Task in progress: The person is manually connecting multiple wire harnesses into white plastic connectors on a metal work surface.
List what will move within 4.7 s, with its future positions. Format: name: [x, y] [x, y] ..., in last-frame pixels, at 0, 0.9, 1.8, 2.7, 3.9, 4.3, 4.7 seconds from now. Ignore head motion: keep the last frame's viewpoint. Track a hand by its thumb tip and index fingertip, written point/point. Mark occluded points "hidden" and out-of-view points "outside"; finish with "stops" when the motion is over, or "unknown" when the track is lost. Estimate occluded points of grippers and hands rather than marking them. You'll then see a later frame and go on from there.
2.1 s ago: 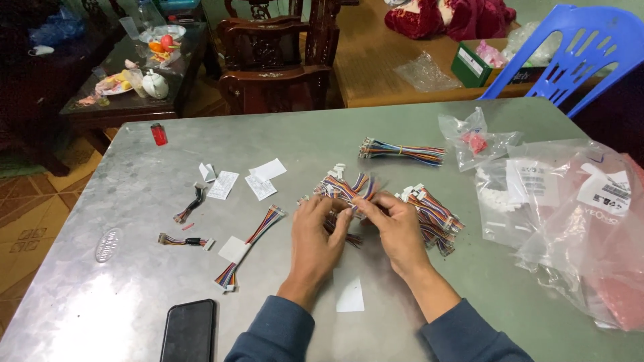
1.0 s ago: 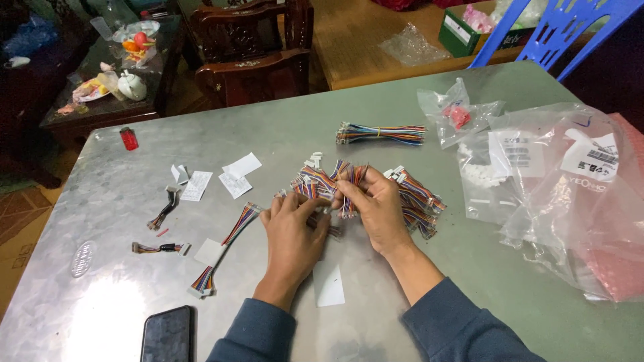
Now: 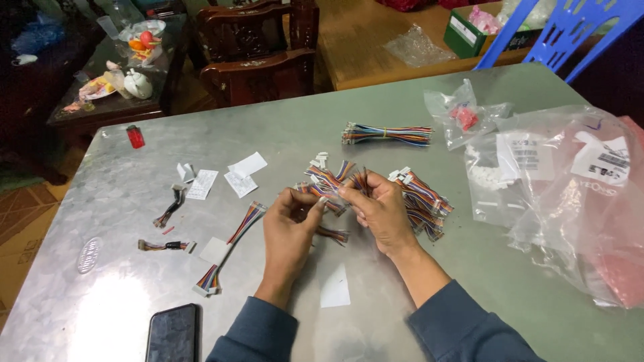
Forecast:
multicolored wire harness: [360, 186] [343, 195] stops
left hand: [322, 206]/[318, 201] [319, 199]/[319, 187] [323, 198]/[327, 193] stops
right hand: [338, 191]/[344, 190] [330, 205]/[333, 200] [329, 204]/[333, 203] [335, 206]/[337, 200] [333, 203]/[337, 197] [335, 205]/[338, 199] [334, 208]/[337, 202]

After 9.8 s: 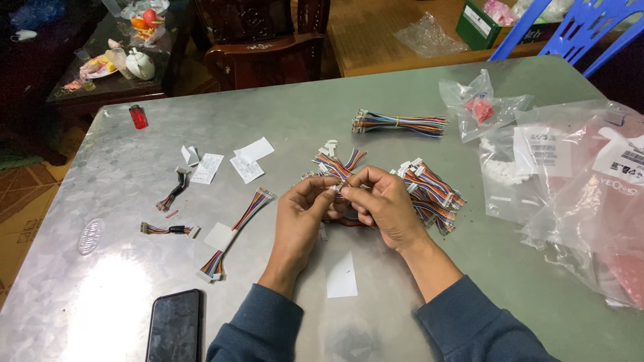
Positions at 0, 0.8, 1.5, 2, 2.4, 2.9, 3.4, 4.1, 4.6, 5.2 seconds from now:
small white plastic connector: [337, 189] [337, 190] [337, 190] [337, 190] [338, 190] [338, 191] [337, 191] [338, 191] [350, 185] hidden
left hand: [333, 192]/[337, 182] [334, 192]/[340, 181] [332, 192]/[340, 181] [335, 191]/[342, 180] [335, 191]/[343, 180] [337, 193]/[345, 183] [336, 193]/[342, 184] [335, 192]/[344, 184] [329, 190]/[333, 171] [310, 192]/[323, 186]
right hand: [343, 192]/[350, 193] [345, 195]/[350, 192] [346, 190]/[350, 187] [346, 193]/[352, 192] [349, 198]/[353, 197] [343, 194]/[348, 190] [347, 190]/[356, 193] [346, 196]/[353, 196] [352, 190]/[362, 186] [353, 195]/[351, 187]

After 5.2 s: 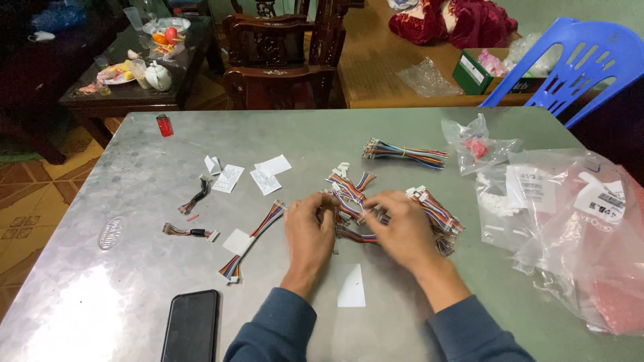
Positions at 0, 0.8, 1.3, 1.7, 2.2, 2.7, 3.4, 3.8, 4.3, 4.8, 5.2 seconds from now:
multicolored wire harness: [348, 191] [361, 190] [360, 193] [358, 194] [375, 194] [377, 195] [373, 198] [364, 197] [364, 198] stops
left hand: [327, 207]/[339, 202] [337, 212]/[341, 208] [349, 210]/[350, 209] [343, 205]/[347, 209] [338, 218]/[343, 211] [343, 224]/[344, 216] [342, 215]/[340, 212] [348, 210]/[343, 197] [340, 202]/[343, 192] [342, 203]/[346, 193] [340, 204]/[347, 198]
right hand: [364, 213]/[363, 206] [368, 205]/[365, 189] [352, 207]/[355, 204] [355, 203]/[357, 205] [367, 195]/[366, 195] [364, 202]/[368, 200] [359, 203]/[362, 202] [356, 205]/[358, 203] [355, 207]/[356, 205] [351, 210]/[352, 207] [349, 214]/[353, 212]

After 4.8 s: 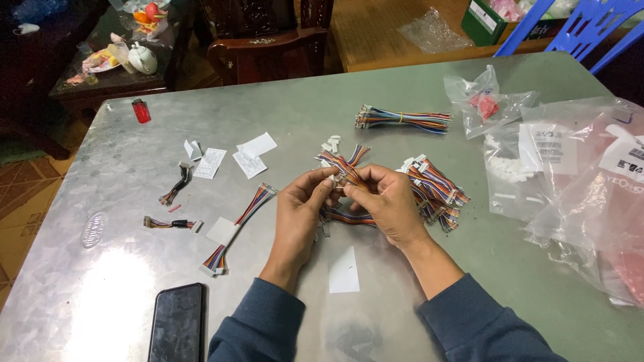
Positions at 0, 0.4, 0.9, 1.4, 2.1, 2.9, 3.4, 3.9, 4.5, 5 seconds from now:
right hand: [339, 189]/[341, 184] [338, 192]/[343, 190] [342, 190]/[344, 187] [345, 186]/[349, 182] [346, 190]/[348, 184] [339, 192]/[346, 184] [348, 191]/[351, 185] [339, 192]/[346, 188] [345, 189]/[351, 184] [347, 193]/[355, 189]

